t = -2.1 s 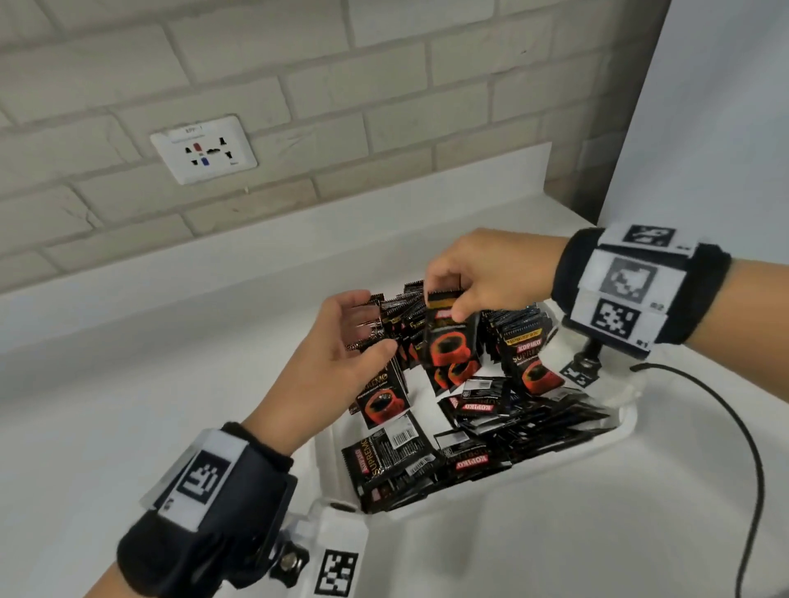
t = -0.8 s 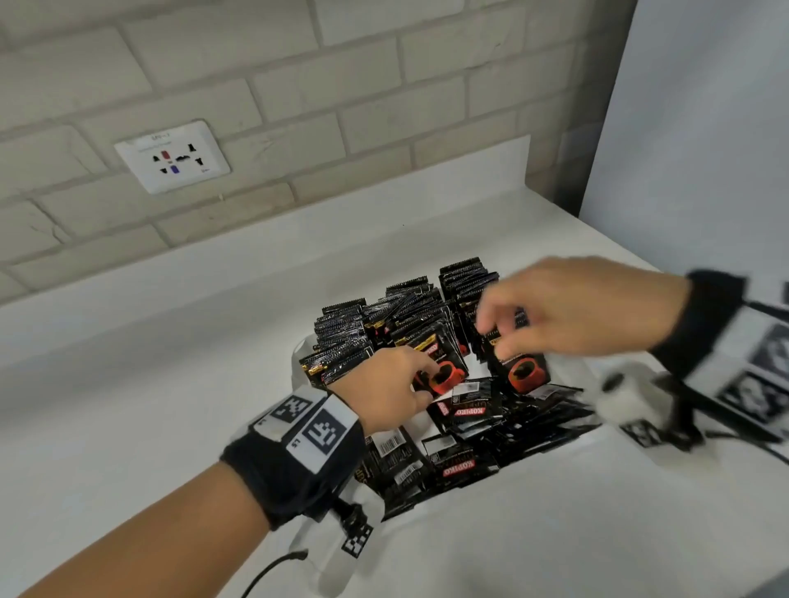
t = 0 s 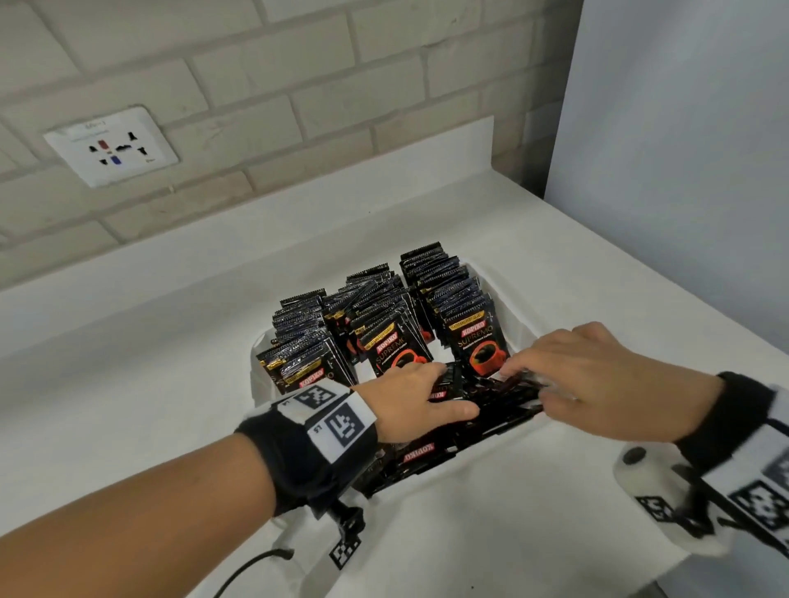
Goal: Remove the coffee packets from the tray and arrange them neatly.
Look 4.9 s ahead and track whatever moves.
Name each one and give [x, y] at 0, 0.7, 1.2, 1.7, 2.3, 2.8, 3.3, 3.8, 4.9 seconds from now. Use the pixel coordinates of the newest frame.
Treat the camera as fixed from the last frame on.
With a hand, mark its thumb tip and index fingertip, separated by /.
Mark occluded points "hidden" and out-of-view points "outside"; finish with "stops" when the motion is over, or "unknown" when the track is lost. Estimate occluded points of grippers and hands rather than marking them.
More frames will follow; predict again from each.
bunch of black coffee packets: [475, 417] [473, 415] [469, 409] [467, 407] [477, 413] [478, 415] [472, 405] [381, 356] [101, 337]
black Kopiko coffee packet: hidden hidden hidden hidden hidden hidden hidden [411, 332] [66, 294]
black Kopiko coffee packet: hidden hidden hidden hidden hidden hidden hidden [382, 400] [170, 365]
left hand: [479, 412]/[449, 365] [442, 407]/[445, 386] [489, 425]/[465, 384] [474, 417]/[464, 391] [474, 427]/[469, 385] [478, 425]/[465, 385] [472, 415]/[462, 375] [387, 362]/[375, 340] [133, 348]/[151, 337]
right hand: [525, 380]/[480, 356] [499, 368]/[486, 369] [485, 380]/[473, 381] [479, 387]/[478, 395] [502, 355]/[476, 369] [490, 369]/[463, 379] [497, 371]/[488, 379] [486, 354]/[471, 370] outside

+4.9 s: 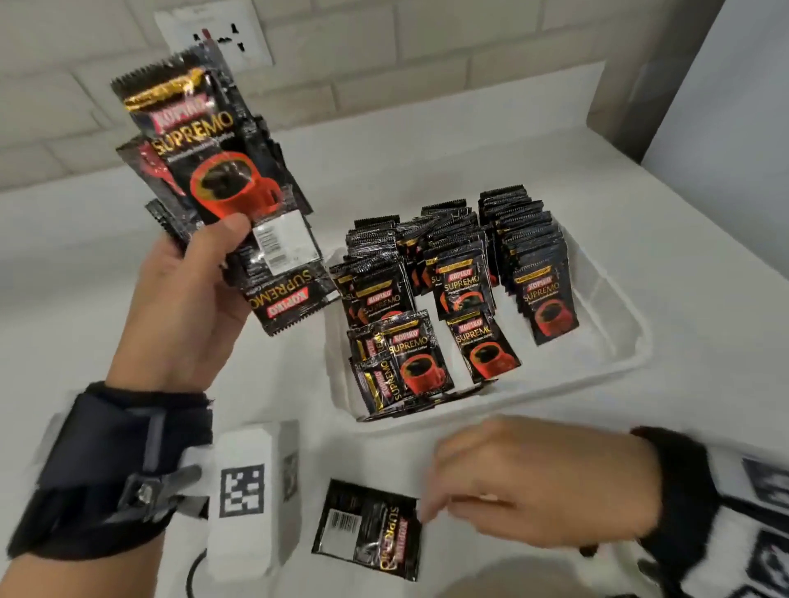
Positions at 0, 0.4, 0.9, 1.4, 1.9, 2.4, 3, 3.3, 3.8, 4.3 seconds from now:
bunch of black coffee packets: [228, 197] [141, 216] [167, 230] [213, 260] [245, 280] [274, 280] [270, 287] [283, 290] [283, 291] [425, 302]
black Kopiko coffee packet: [367, 529] [414, 477] [476, 409] [541, 337] [581, 297] [564, 307] [563, 295] [566, 304] [572, 315] [572, 315]
black Kopiko coffee packet: [203, 148] [96, 161] [122, 177] [178, 209] [216, 225] [251, 223] [246, 233] [264, 234] [265, 235] [439, 232]
black Kopiko coffee packet: [279, 242] [198, 270] [223, 288] [259, 308] [286, 323] [314, 322] [311, 331] [324, 331] [324, 330] [457, 327]
left hand: [246, 220]/[271, 207] [128, 234]/[168, 220] [157, 262]/[203, 246] [189, 267]/[222, 252] [239, 341]/[266, 272] [273, 351]/[296, 289] [278, 302]/[288, 300] [296, 331]/[306, 301] [298, 352]/[308, 296] [448, 304]/[446, 269]

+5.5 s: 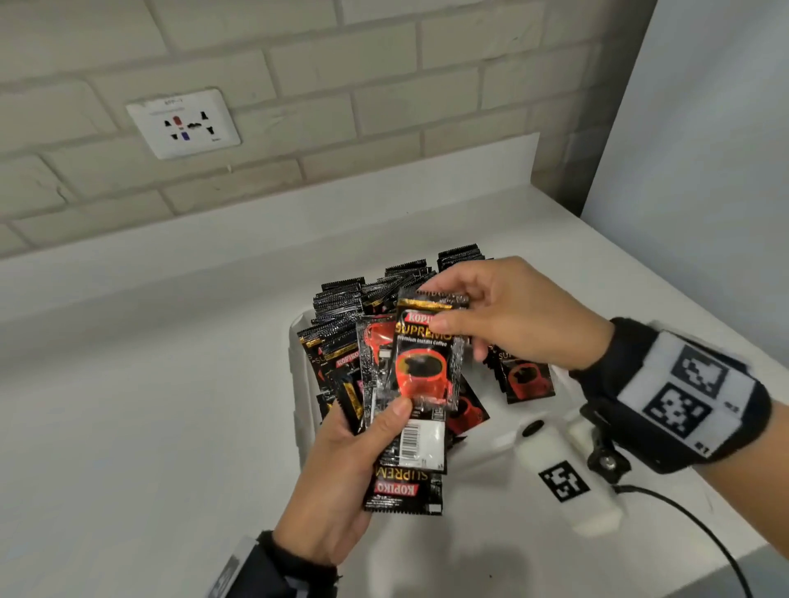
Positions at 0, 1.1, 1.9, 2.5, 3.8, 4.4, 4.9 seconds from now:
bunch of black coffee packets: [394, 413] [293, 391] [287, 388] [271, 381] [282, 361] [247, 367] [252, 364]
small stack of black coffee packets: [465, 409] [465, 409] [453, 416] [443, 410] [479, 362] [425, 410] [424, 397]
black Kopiko coffee packet: [428, 350] [415, 352] [401, 337] stops
black Kopiko coffee packet: [415, 439] [309, 387] [304, 385] [287, 378] [298, 359] [265, 362] [271, 362]
black Kopiko coffee packet: hidden [276, 317] [272, 307] [255, 303] [272, 286] [231, 290] [238, 287]
left hand: [416, 409]/[414, 373] [319, 407]/[325, 362] [301, 414]/[315, 357] [285, 403]/[300, 358] [292, 365]/[307, 334] [261, 372]/[281, 333] [263, 379]/[287, 337]
right hand: [420, 320]/[409, 293] [426, 325]/[412, 321] [445, 412]/[444, 395] [419, 439]/[445, 387] [496, 382]/[482, 364] [451, 425]/[449, 417] [417, 411]/[393, 355]

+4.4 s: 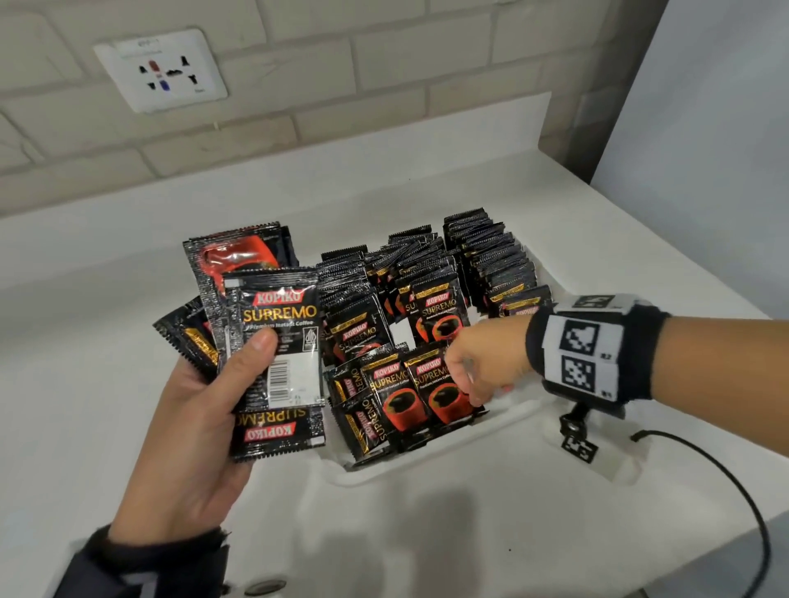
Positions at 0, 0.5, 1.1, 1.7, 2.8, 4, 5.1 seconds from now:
bunch of black coffee packets: [256, 343] [262, 340] [337, 400] [318, 404] [322, 406] [335, 433] [403, 330]
small stack of black coffee packets: [441, 386] [439, 372] [449, 377] [469, 352] [438, 319] [479, 355] [479, 355]
black Kopiko coffee packet: [276, 338] [281, 337] [353, 404] [328, 415] [331, 418] [352, 447] [461, 322]
black Kopiko coffee packet: [234, 256] [243, 252] [347, 332] [340, 341] [346, 345] [357, 360] [404, 262]
left hand: [274, 349]/[291, 305] [277, 357]/[298, 309] [361, 408]/[359, 378] [330, 455]/[341, 385] [332, 455]/[341, 392] [357, 494]/[353, 407] [421, 314]/[418, 290]
right hand: [465, 400]/[463, 392] [430, 387]/[402, 329] [452, 363]/[419, 331] [443, 332]/[447, 312] [419, 272]/[409, 246] [614, 410]/[588, 425] [436, 329]/[431, 306]

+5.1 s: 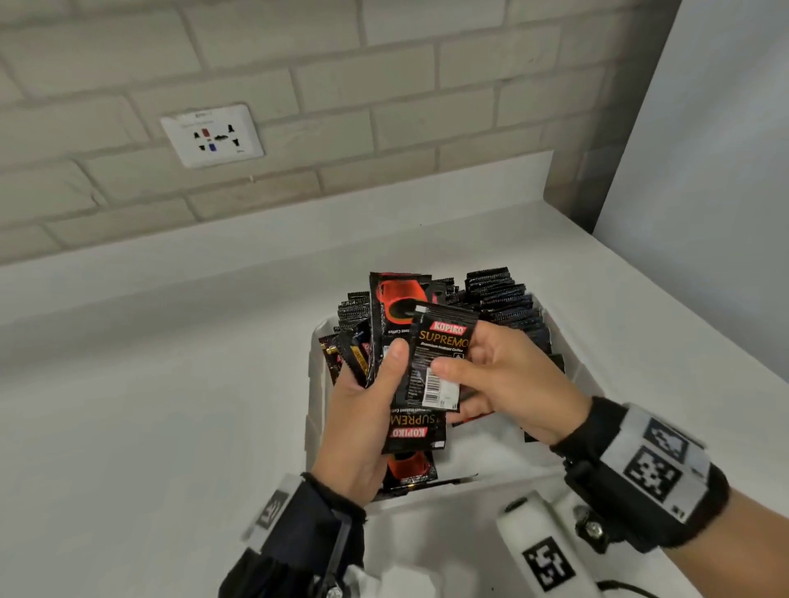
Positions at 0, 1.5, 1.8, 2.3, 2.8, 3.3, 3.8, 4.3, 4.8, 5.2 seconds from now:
bunch of black coffee packets: [394, 364] [243, 361] [264, 360] [312, 364] [390, 377] [384, 379] [365, 370] [371, 370] [358, 359] [365, 364]
black Kopiko coffee packet: [438, 358] [447, 377] [451, 391] [461, 410] stops
black Kopiko coffee packet: hidden hidden hidden hidden hidden hidden [462, 233] [395, 346] [402, 344] [416, 350]
black Kopiko coffee packet: [398, 303] [233, 307] [254, 306] [308, 309] [408, 325] [433, 318] [486, 239] [410, 405] [411, 406] [414, 419]
left hand: [409, 349]/[412, 328] [241, 343]/[266, 319] [266, 346]/[289, 331] [314, 348]/[332, 333] [407, 369]/[399, 335] [400, 369]/[395, 337] [370, 353]/[375, 337] [368, 351]/[384, 335] [395, 362]/[379, 327] [394, 361]/[377, 332]
right hand: [426, 364]/[422, 343] [465, 370]/[455, 362] [462, 361]/[463, 350] [452, 338]/[459, 324] [394, 340]/[408, 303] [427, 321]/[424, 297] [467, 260]/[500, 227] [445, 366]/[407, 375] [376, 360]/[401, 295] [401, 338]/[408, 299]

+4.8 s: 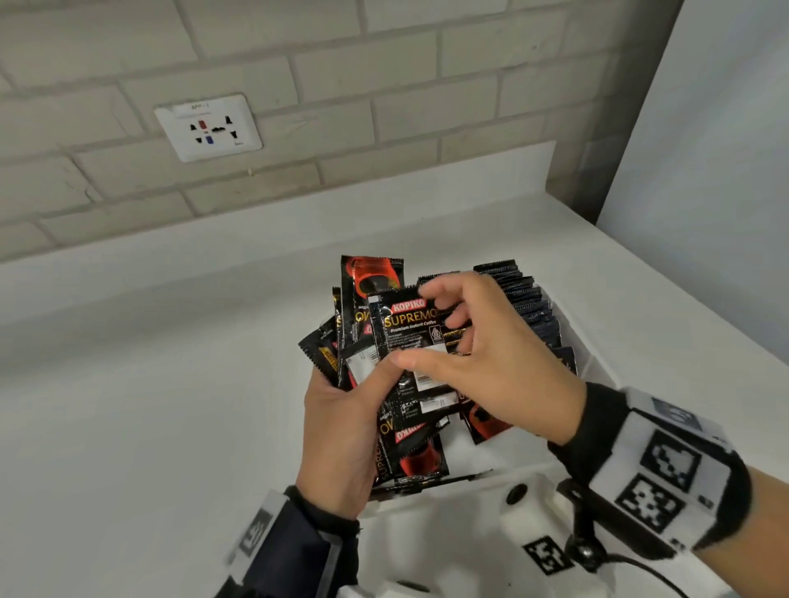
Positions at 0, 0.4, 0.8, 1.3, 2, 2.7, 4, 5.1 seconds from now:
bunch of black coffee packets: [370, 355] [375, 360] [361, 357] [353, 357] [344, 358] [348, 358] [333, 348] [342, 353]
black Kopiko coffee packet: [415, 339] [430, 345] [518, 289] [514, 292] [476, 405] [484, 410] [484, 410] hidden
black Kopiko coffee packet: [425, 402] [427, 415] [399, 379] [389, 381] [380, 377] [381, 379] [451, 318] [491, 410]
left hand: [409, 358]/[389, 322] [407, 357]/[387, 327] [387, 359]/[377, 331] [373, 360]/[367, 330] [366, 357]/[361, 328] [368, 360]/[363, 331] [354, 343]/[342, 312] [356, 350]/[353, 321]
right hand: [390, 356]/[414, 289] [412, 333]/[420, 293] [490, 276]/[488, 254] [506, 233]/[505, 236] [471, 376]/[462, 363] [468, 352]/[451, 343] [485, 297]/[459, 301] [458, 363]/[455, 354]

